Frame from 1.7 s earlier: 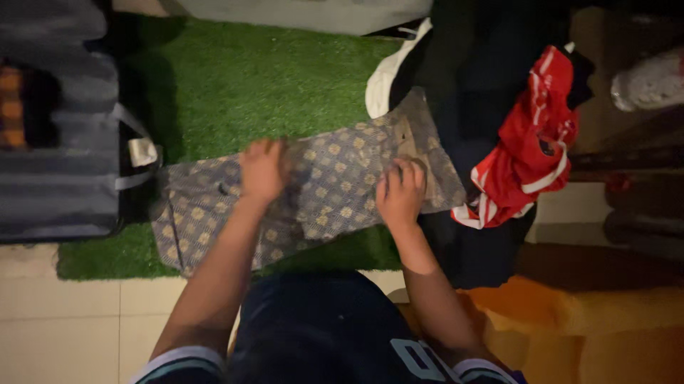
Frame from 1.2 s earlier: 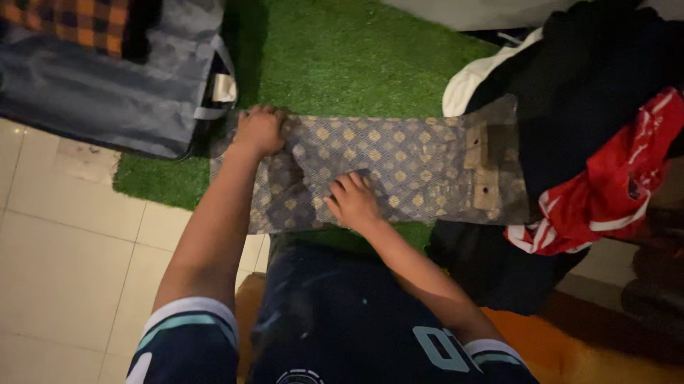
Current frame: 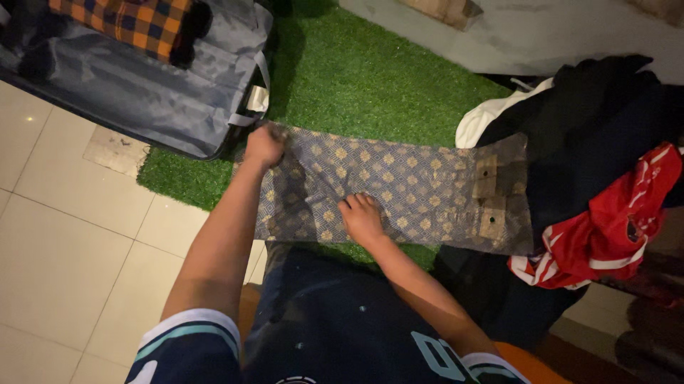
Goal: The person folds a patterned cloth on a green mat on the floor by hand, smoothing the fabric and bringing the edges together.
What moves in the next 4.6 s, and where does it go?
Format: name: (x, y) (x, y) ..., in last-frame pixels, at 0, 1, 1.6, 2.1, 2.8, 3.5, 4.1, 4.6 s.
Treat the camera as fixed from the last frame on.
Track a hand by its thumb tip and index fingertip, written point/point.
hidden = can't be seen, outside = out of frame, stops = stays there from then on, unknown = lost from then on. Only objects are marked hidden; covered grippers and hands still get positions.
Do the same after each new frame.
gray and gold patterned shirt: (387, 192) (396, 186) (397, 187) (396, 187) (394, 190) (400, 196) stops
left hand: (288, 142)/(275, 138) (285, 143)/(279, 139) (290, 130)/(283, 133) (290, 137)/(286, 134) (288, 140)/(277, 128) (307, 131)/(310, 125) (301, 134)/(306, 123) (296, 146)/(297, 138)
right hand: (345, 213)/(343, 207) (367, 155)/(367, 142) (382, 143)/(383, 139) (349, 206)/(351, 196) (353, 198)/(359, 196) (393, 169)/(394, 161) (405, 150)/(408, 147) (420, 153)/(423, 149)

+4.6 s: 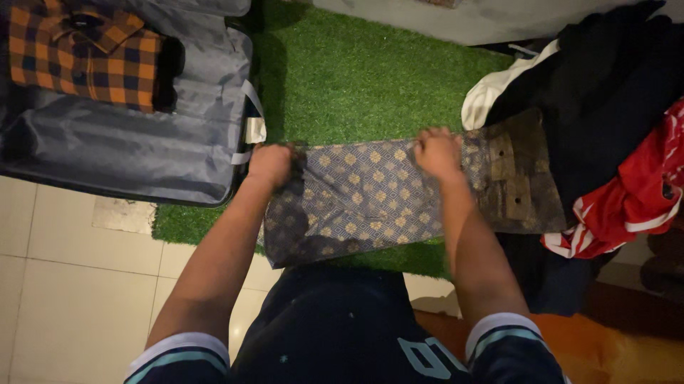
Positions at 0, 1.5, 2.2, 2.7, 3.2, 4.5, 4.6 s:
left hand: (290, 163)/(289, 155) (287, 157)/(272, 168) (281, 144)/(283, 165) (303, 160)/(305, 174) (305, 167)/(301, 173) (307, 169)/(296, 169) (306, 170)/(295, 169)
right hand: (418, 144)/(420, 139) (345, 217)/(352, 208) (363, 206)/(360, 196) (366, 172)/(368, 164) (371, 145)/(374, 139) (493, 138)/(507, 127) (499, 137)/(513, 128)

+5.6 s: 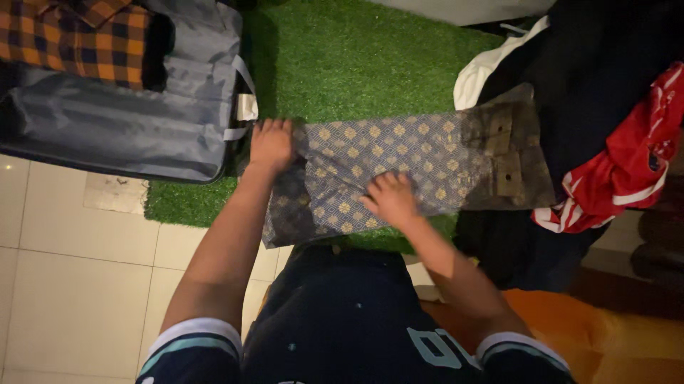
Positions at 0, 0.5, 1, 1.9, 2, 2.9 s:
left hand: (289, 134)/(287, 116) (281, 133)/(281, 130) (282, 138)/(284, 130) (318, 135)/(315, 125) (322, 134)/(319, 125) (358, 175)/(362, 148)
right hand: (365, 196)/(374, 185) (372, 201)/(370, 193) (376, 204)/(369, 193) (451, 168)/(464, 168) (471, 159)/(483, 160) (517, 141)/(525, 136)

